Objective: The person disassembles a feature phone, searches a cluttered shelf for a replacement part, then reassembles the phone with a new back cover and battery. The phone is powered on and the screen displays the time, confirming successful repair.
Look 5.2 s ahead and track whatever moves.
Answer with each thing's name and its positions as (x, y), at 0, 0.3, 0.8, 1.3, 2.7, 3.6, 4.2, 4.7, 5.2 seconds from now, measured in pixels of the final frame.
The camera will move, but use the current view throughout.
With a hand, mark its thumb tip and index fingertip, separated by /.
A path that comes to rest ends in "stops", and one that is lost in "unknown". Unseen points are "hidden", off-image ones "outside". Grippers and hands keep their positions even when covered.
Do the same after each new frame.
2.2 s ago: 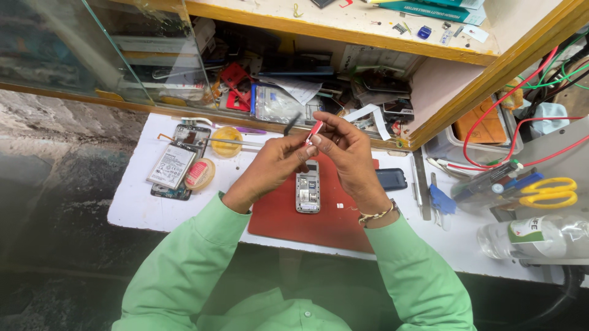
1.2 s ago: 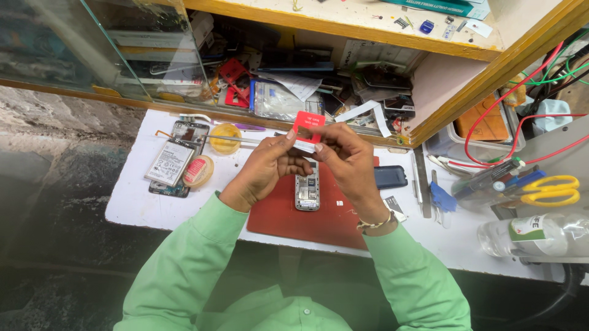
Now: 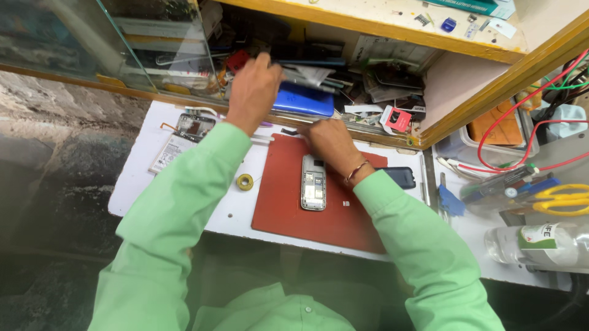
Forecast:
grey feature phone with open back: (314, 183) (314, 183) (314, 183) (314, 183) (314, 183) (324, 159) (314, 149) (326, 162) (329, 164)
small white SIM card: (346, 203) (346, 203) (346, 203) (346, 203) (346, 203) hidden hidden (362, 184) (338, 171)
blue smartphone body: (303, 101) (303, 101) (305, 98) (319, 71) (325, 65) (325, 65) (325, 65) hidden hidden
phone frame in clear plastic bag: (304, 80) (307, 87) (307, 93) stops
left hand: (282, 79)/(275, 80) (286, 87)/(281, 73) (271, 102)/(283, 84) (273, 69)/(281, 59) (265, 170)/(261, 149) (329, 175)/(313, 147) (306, 128)/(304, 124) (319, 129)/(334, 131) (315, 129)/(337, 137)
right hand: (306, 135)/(304, 134) (303, 132)/(298, 131) (298, 133)/(300, 133) (357, 95)/(358, 94) (423, 200)/(426, 192) (344, 181)/(350, 180) (346, 175)/(353, 174) (363, 177)/(363, 174) (339, 170)/(340, 160)

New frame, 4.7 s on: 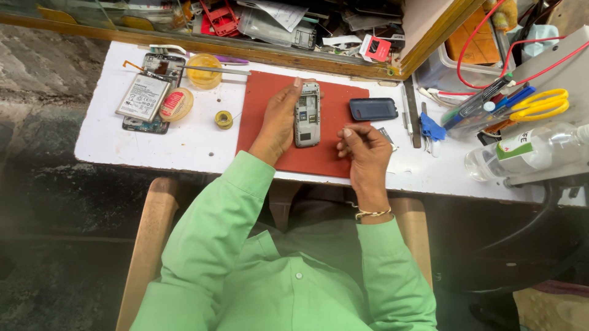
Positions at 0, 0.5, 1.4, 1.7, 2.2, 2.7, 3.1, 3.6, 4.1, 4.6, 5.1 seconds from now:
grey feature phone with open back: (306, 113) (310, 117) (302, 112) (303, 114) (304, 114) (311, 120) (313, 127) stops
small white SIM card: (346, 132) (320, 120) (328, 124) (321, 130) (321, 130) (321, 130) hidden hidden hidden hidden hidden
silver precision knife: (407, 110) (407, 110) (407, 110) (407, 110) (408, 109) (421, 115) (359, 132) (354, 126) stops
left hand: (297, 82)/(314, 84) (294, 83)/(317, 91) (284, 83)/(305, 83) (286, 84)/(307, 85) (288, 86)/(308, 88) (299, 89)/(320, 95) (305, 94)/(323, 103) stops
right hand: (347, 130)/(347, 127) (321, 123)/(322, 113) (327, 124)/(329, 115) (335, 129)/(340, 121) (407, 129)/(413, 123) (412, 119)/(413, 114) (334, 124)/(335, 114) (330, 122)/(329, 113) stops

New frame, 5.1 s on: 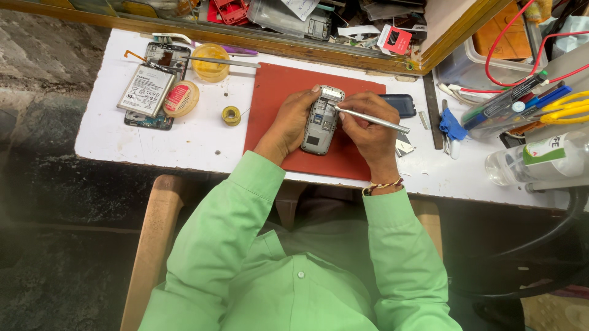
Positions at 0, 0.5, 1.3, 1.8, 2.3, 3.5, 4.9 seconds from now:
silver precision knife: (372, 120) (366, 127) (365, 127) (366, 127) (366, 127) (362, 124) (454, 126)
right hand: (342, 112)/(341, 102) (336, 118)/(334, 111) (335, 117)/(332, 111) (337, 118)/(334, 111) (337, 118)/(335, 111) (331, 117)/(332, 108) (426, 134)/(435, 128)

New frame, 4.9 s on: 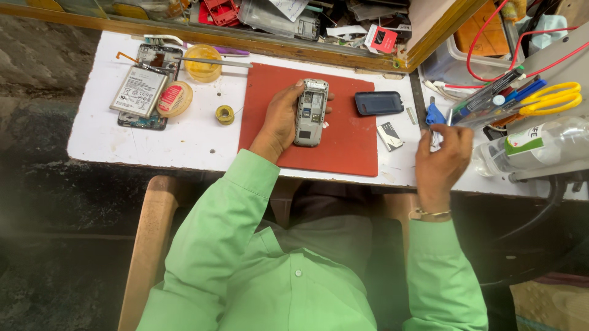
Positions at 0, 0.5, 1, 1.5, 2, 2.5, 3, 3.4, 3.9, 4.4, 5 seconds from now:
small white SIM card: (326, 125) (325, 125) (334, 119) (308, 101) (308, 104) (307, 100) stops
silver precision knife: (449, 124) (450, 143) stops
right hand: (420, 134)/(430, 128) (327, 129)/(333, 122) (335, 119)/(340, 120) (312, 105)/(311, 96) (313, 109)/(313, 101) (313, 124)/(305, 102) (314, 125)/(305, 98) (316, 124)/(306, 95) (317, 128)/(309, 100) (315, 126)/(304, 97) (325, 122)/(306, 97)

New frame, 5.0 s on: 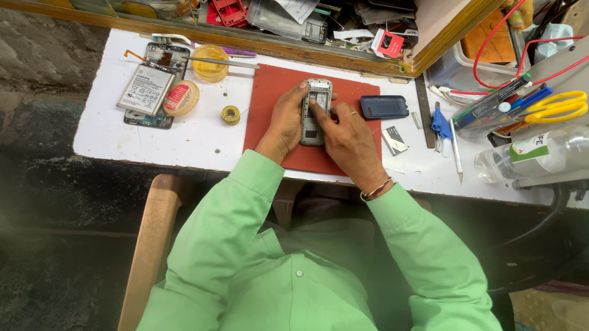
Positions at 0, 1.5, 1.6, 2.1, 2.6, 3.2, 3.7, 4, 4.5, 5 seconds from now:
grey feature phone with open back: (317, 111) (315, 112) (315, 112) (316, 112) (315, 110) (318, 112) (318, 113) (317, 113) (318, 114) (332, 113)
left hand: (302, 83)/(321, 84) (303, 85)/(319, 85) (302, 86)/(318, 85) (303, 84)/(321, 83) (301, 82)/(319, 86) (309, 83)/(327, 83) (310, 83)/(329, 81) (310, 83)/(328, 82) (311, 82)/(322, 87) (334, 108)/(337, 101)
right hand: (330, 126)/(311, 100) (325, 122)/(309, 102) (327, 122)/(310, 103) (326, 127)/(315, 102) (324, 128)/(309, 100) (329, 111)/(322, 102) (326, 102)/(321, 96) (326, 99)/(321, 96) (332, 103)/(334, 92) (345, 101)/(357, 89)

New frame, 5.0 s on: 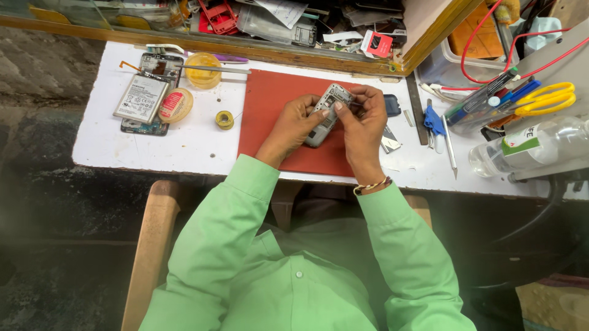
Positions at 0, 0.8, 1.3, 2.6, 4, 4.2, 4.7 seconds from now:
grey feature phone with open back: (326, 115) (327, 116) (326, 116) (320, 103) (320, 106) stops
left hand: (327, 111)/(330, 104) (328, 112)/(333, 105) (328, 102)/(329, 107) (309, 92)/(321, 90) (308, 92)/(320, 89) (309, 92)/(321, 91) (314, 94)/(325, 91)
right hand: (338, 103)/(349, 91) (337, 107)/(332, 101) (335, 107)/(340, 100) (318, 122)/(316, 96) (330, 112)/(332, 100) (325, 107)/(328, 98) (325, 100)/(327, 95)

